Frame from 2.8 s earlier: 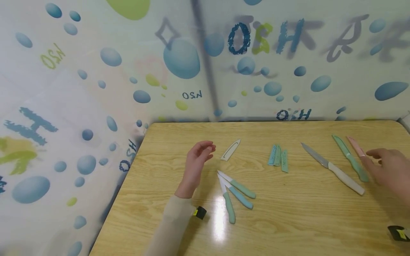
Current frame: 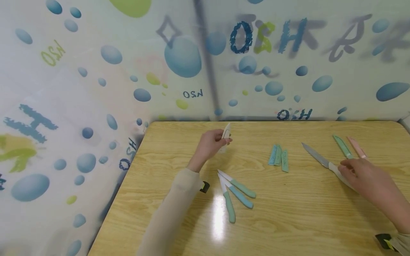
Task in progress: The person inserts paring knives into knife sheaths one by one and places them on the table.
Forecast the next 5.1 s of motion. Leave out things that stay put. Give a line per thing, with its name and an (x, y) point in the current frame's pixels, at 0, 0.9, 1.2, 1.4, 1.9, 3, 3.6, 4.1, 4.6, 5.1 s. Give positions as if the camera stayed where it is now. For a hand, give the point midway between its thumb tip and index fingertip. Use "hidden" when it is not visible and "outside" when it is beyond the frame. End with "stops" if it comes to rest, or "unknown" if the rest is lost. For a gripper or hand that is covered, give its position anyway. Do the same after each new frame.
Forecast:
cream knife sheath: (225, 138) (225, 147) (222, 150) (221, 152) (221, 153) (228, 154) (231, 156) (232, 157) (233, 157) (235, 158)
cream-handled steel knife: (331, 166) (330, 166) (329, 166) (329, 167) (329, 163) (297, 172) (283, 183) (282, 184) (279, 185) (277, 184)
left hand: (225, 138) (225, 144) (222, 146) (221, 146) (220, 148) (227, 148) (228, 150) (229, 150) (231, 152) (234, 153)
right hand: (337, 168) (334, 171) (333, 171) (333, 171) (333, 168) (295, 175) (280, 185) (277, 186) (276, 187) (273, 186)

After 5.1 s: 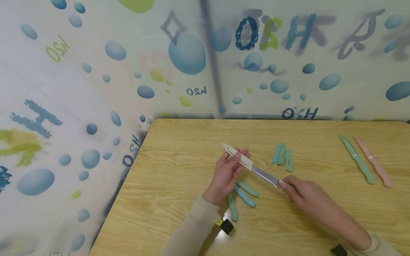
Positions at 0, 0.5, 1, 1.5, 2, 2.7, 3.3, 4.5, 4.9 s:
cream knife sheath: (238, 157) (240, 158) (242, 158) (243, 159) (244, 159) (245, 159) stops
cream-handled steel knife: (281, 183) (279, 182) (278, 181) (277, 181) (275, 178) (272, 175) (271, 174) (268, 171) (266, 171)
left hand: (237, 152) (239, 153) (241, 153) (242, 153) (242, 153) (243, 153) (245, 154) stops
right hand: (277, 186) (276, 184) (275, 183) (273, 183) (271, 180) (268, 177) (267, 176) (264, 174) (263, 173)

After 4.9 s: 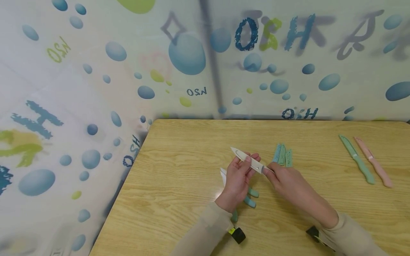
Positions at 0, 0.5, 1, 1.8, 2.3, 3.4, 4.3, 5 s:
cream knife sheath: (248, 160) (248, 161) (248, 156) (287, 147) (325, 147) (335, 146) stops
cream-handled steel knife: (266, 171) (265, 171) (266, 166) (302, 164) (338, 163) (346, 160) (343, 157) (343, 157)
left hand: (247, 155) (248, 157) (247, 152) (254, 151) (237, 149) (209, 147) (246, 143) (271, 149)
right hand: (263, 173) (262, 174) (265, 170) (300, 171) (334, 170) (344, 169) (332, 158) (315, 159)

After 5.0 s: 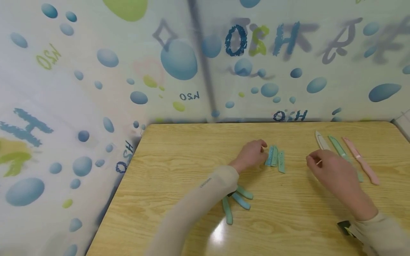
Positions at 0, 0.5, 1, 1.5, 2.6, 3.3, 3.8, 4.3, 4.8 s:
blue knife sheath: (270, 156) (270, 154) (263, 154) (256, 151) (233, 143) (211, 146) (200, 150) (197, 152) (195, 151)
blue-handled paring knife: (235, 196) (235, 196) (235, 196) (235, 196) (235, 196) (235, 196) (235, 196) (220, 191) (224, 193)
left hand: (263, 150) (265, 152) (257, 153) (251, 155) (234, 146) (214, 145) (203, 147) (199, 149) (198, 149)
right hand: (305, 160) (303, 160) (303, 161) (302, 161) (287, 168) (255, 180) (233, 192) (231, 198) (238, 198)

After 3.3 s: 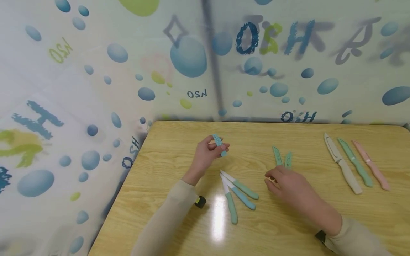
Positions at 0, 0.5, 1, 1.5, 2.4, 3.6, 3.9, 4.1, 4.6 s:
blue knife sheath: (220, 145) (209, 148) (205, 150) (204, 150) (217, 151) (233, 157) (236, 159) (237, 159) (240, 159)
blue-handled paring knife: (236, 191) (236, 191) (235, 190) (240, 192) (269, 184) stops
left hand: (221, 144) (210, 146) (206, 148) (205, 147) (217, 148) (233, 153) (235, 154) (236, 155) (240, 156)
right hand: (263, 181) (239, 191) (237, 198) (245, 198) (266, 186) stops

